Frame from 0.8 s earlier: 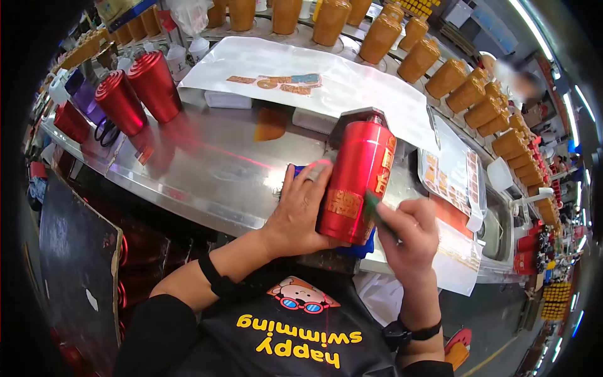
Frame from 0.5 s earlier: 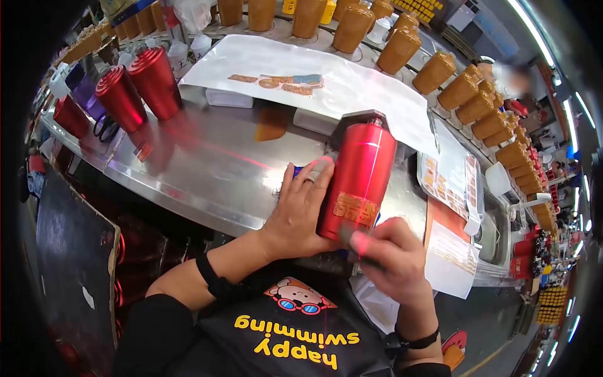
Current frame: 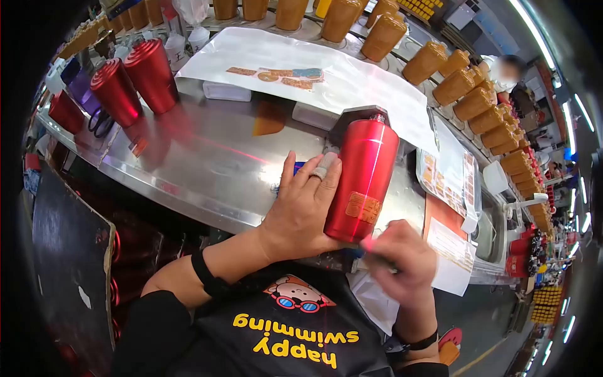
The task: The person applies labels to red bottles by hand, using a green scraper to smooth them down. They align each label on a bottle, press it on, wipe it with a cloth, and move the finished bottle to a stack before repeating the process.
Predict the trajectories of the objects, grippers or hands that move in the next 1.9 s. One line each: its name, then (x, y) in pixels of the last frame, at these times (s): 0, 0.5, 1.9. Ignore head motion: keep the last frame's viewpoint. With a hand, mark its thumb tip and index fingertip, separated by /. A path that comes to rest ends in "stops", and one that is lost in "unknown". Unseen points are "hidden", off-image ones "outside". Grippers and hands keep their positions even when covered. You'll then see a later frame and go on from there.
green scraper: (380, 260) (374, 214) (384, 238)
left hand: (354, 241)/(336, 161) (360, 240)/(341, 164) (347, 215)/(333, 164)
right hand: (366, 253)/(371, 236) (368, 233)/(371, 214) (387, 227)/(390, 222)

